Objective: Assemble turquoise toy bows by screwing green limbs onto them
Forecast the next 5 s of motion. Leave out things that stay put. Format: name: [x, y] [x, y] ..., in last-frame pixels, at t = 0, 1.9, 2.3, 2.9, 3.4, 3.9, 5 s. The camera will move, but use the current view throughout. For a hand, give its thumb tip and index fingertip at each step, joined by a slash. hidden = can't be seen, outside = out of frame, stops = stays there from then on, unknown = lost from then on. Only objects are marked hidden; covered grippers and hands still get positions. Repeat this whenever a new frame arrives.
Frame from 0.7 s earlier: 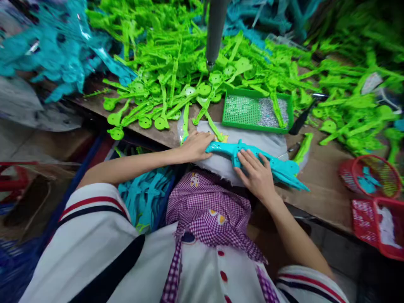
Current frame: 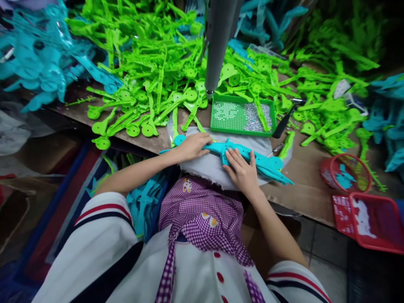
right hand: [224, 165]/[222, 151] [361, 158]/[352, 156] [269, 140]/[264, 141] [260, 149]/[255, 150] [257, 151]/[254, 152] [253, 149]/[250, 151] [249, 151]/[246, 153]

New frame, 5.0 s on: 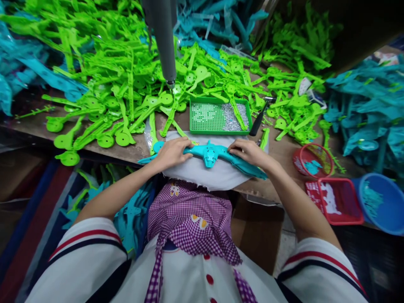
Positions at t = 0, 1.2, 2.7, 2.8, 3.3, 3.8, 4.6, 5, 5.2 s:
grey electric screwdriver: [162, 35] [162, 35] [223, 73] [224, 74] [223, 76] [252, 104] [231, 117] [220, 72] [220, 75]
right hand: [229, 151]/[227, 153] [227, 157]/[229, 149] [211, 73]/[202, 80] [213, 74]/[203, 81] [211, 75]/[203, 85] [243, 101]/[220, 107] [226, 117]/[211, 120] [210, 72]/[198, 83] [208, 74]/[199, 85]

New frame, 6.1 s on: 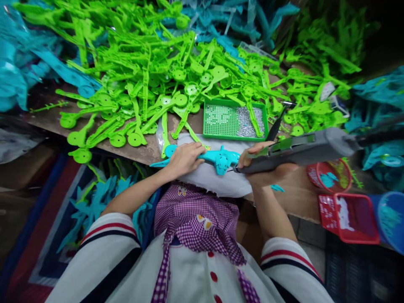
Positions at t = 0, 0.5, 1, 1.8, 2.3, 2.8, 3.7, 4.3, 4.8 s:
grey electric screwdriver: [297, 151] [280, 164] [273, 161] [253, 80] [331, 113] [297, 135] [277, 70] [212, 57] [212, 57]
left hand: [202, 159]/[203, 155] [202, 158]/[204, 154] [202, 159]/[204, 154] [203, 158]/[204, 154] [203, 158]/[204, 153] [203, 158]/[203, 153] [203, 158]/[204, 153] [213, 156]/[213, 151] [272, 167]/[274, 160]
right hand: [290, 170]/[250, 153] [271, 175]/[243, 157] [270, 170]/[243, 156] [248, 85]/[228, 88] [316, 118]/[268, 115] [289, 142]/[257, 136] [264, 77]/[245, 86] [243, 167]/[238, 162] [274, 165]/[264, 149]

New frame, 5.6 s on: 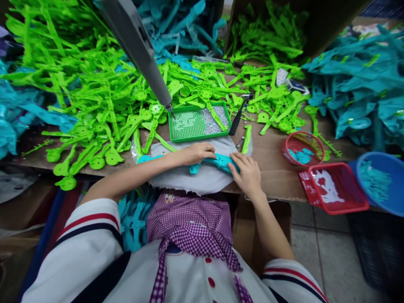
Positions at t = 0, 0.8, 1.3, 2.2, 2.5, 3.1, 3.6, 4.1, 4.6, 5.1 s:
grey electric screwdriver: [138, 46] [138, 46] [138, 46] [138, 46] [138, 46] [159, 83] [187, 86] [188, 87] [251, 117] [238, 120]
left hand: [210, 154]/[215, 159] [209, 159]/[214, 163] [202, 160]/[214, 162] [183, 165]/[188, 154] stops
right hand: [229, 164]/[229, 154] [228, 164]/[228, 155] [215, 164]/[209, 157] [188, 111]/[207, 76] [133, 83]/[140, 51] [125, 102]/[138, 83] [161, 89]/[167, 97] [164, 89]/[169, 96] [226, 127]/[218, 126] [217, 130]/[212, 129]

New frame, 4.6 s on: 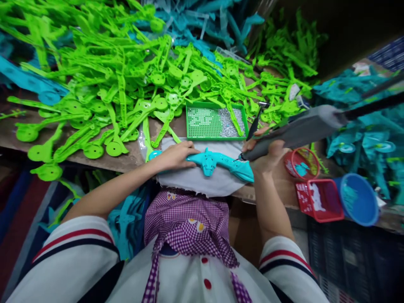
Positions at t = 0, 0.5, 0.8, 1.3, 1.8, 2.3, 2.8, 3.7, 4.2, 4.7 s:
turquoise toy bow with green limbs: [208, 162] [208, 162] [208, 162] [208, 163] [208, 163] [208, 163] [208, 163] [208, 163] [206, 165] [212, 170]
grey electric screwdriver: [295, 135] [273, 132] [266, 135] [299, 118] [236, 84] [254, 78] [305, 144] [308, 137] [246, 136] [240, 134]
left hand: [195, 165]/[201, 155] [195, 165]/[201, 155] [195, 166]/[201, 155] [195, 166]/[202, 155] [196, 166]/[202, 156] [196, 166]/[202, 155] [195, 166]/[201, 155] [197, 167]/[202, 151] [151, 158]/[151, 160] [169, 167]/[167, 165]
right hand: [281, 143]/[257, 136] [263, 142]/[245, 137] [256, 141]/[242, 141] [276, 121]/[245, 114] [224, 84]/[214, 93] [250, 79]/[232, 78] [291, 154]/[266, 145] [288, 154]/[260, 141] [224, 153]/[212, 145] [219, 149]/[209, 143]

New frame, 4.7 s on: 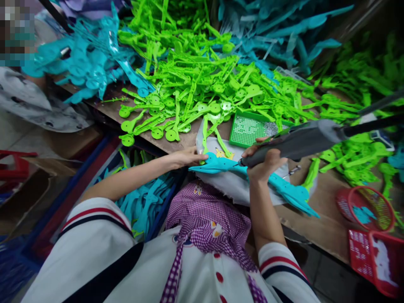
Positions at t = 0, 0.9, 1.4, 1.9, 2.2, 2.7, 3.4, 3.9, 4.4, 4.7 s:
turquoise toy bow with green limbs: [251, 173] [258, 175] [256, 173] [255, 174] [257, 171] [258, 172] [259, 172] [255, 172] stops
grey electric screwdriver: [295, 143] [308, 98] [280, 96] [328, 104] [275, 129] [256, 130] [263, 138] [281, 94] stops
left hand: [212, 159]/[209, 157] [211, 157]/[210, 150] [212, 156]/[209, 149] [214, 157]/[211, 148] [214, 157]/[212, 149] [214, 158]/[212, 149] [214, 157]/[211, 150] [198, 168]/[196, 157] [202, 168]/[201, 163] [202, 166]/[202, 163]
right hand: [276, 148]/[262, 143] [295, 98]/[272, 106] [271, 96]/[258, 104] [308, 113]/[272, 107] [263, 138]/[235, 131] [237, 140]/[221, 138] [249, 144]/[233, 137] [269, 97]/[257, 102] stops

